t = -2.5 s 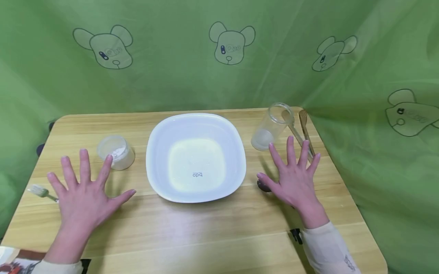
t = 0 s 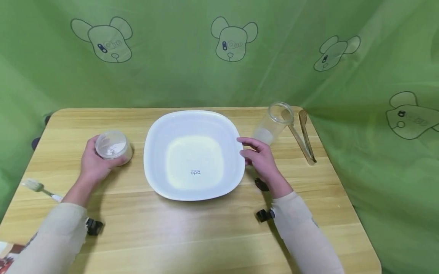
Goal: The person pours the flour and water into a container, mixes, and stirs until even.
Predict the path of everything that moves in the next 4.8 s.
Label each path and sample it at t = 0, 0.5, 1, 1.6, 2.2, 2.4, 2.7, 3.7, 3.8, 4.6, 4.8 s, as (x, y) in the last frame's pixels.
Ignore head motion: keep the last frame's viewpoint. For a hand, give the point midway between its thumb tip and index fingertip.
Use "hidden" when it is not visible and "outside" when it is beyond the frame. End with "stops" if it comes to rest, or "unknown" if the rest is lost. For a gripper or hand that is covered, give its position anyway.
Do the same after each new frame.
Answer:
small clear plastic flour jar: (114, 148) (112, 143) (124, 135) (153, 130) (167, 136) (169, 138) (171, 140) (175, 144) (175, 144) (177, 143) (181, 143)
left hand: (127, 147) (126, 143) (139, 136) (164, 131) (177, 136) (180, 137) (184, 140) (187, 144) (187, 144) (190, 142) (191, 142)

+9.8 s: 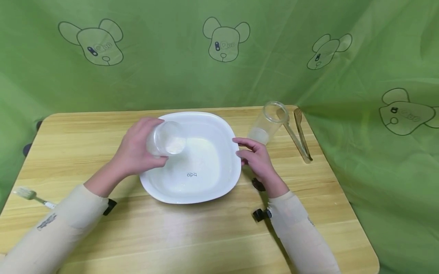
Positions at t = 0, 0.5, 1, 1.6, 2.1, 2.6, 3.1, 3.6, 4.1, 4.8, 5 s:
small clear plastic flour jar: (166, 139) (142, 140) (116, 141) (105, 152) stops
left hand: (176, 141) (153, 143) (130, 143) (116, 152) (118, 156) (118, 155) (114, 155) (113, 166) (149, 162) (156, 156) (156, 156)

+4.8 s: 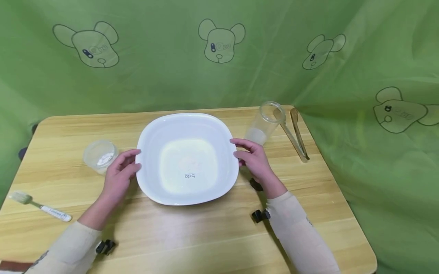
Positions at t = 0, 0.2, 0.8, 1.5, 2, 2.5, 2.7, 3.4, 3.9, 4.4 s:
tall clear water glass: (265, 123) (265, 123) (265, 123) (264, 125) (263, 126) (264, 126) (262, 126) (254, 129) (248, 129) (244, 132)
right hand: (243, 146) (245, 145) (279, 141) (275, 124) (273, 123) (272, 123) (271, 124) (263, 130) (259, 132) (256, 133)

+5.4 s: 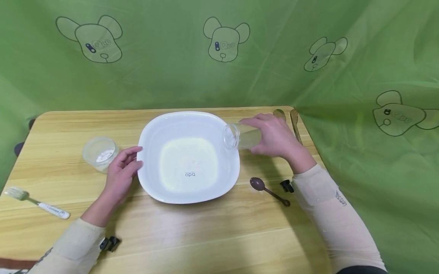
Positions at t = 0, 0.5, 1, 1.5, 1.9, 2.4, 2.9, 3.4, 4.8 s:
tall clear water glass: (244, 136) (243, 137) (243, 138) (242, 139) (241, 138) (241, 138) (240, 138) (242, 135) (270, 124)
right hand: (257, 136) (256, 136) (256, 136) (255, 136) (255, 137) (255, 136) (254, 137) (255, 136) (278, 121)

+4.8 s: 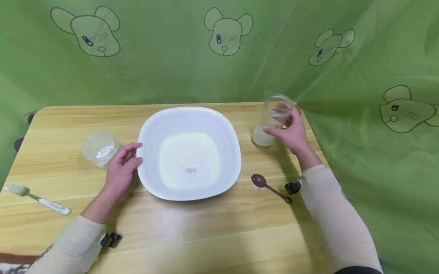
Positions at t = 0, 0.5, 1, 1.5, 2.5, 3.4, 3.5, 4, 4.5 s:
dark brown spoon: (270, 188) (270, 188) (270, 188) (270, 188) (270, 188) (272, 185) (272, 185) (273, 178) (274, 169)
right hand: (281, 117) (281, 119) (282, 120) (288, 142) (288, 191) (287, 187) (287, 187) (289, 181) (289, 172)

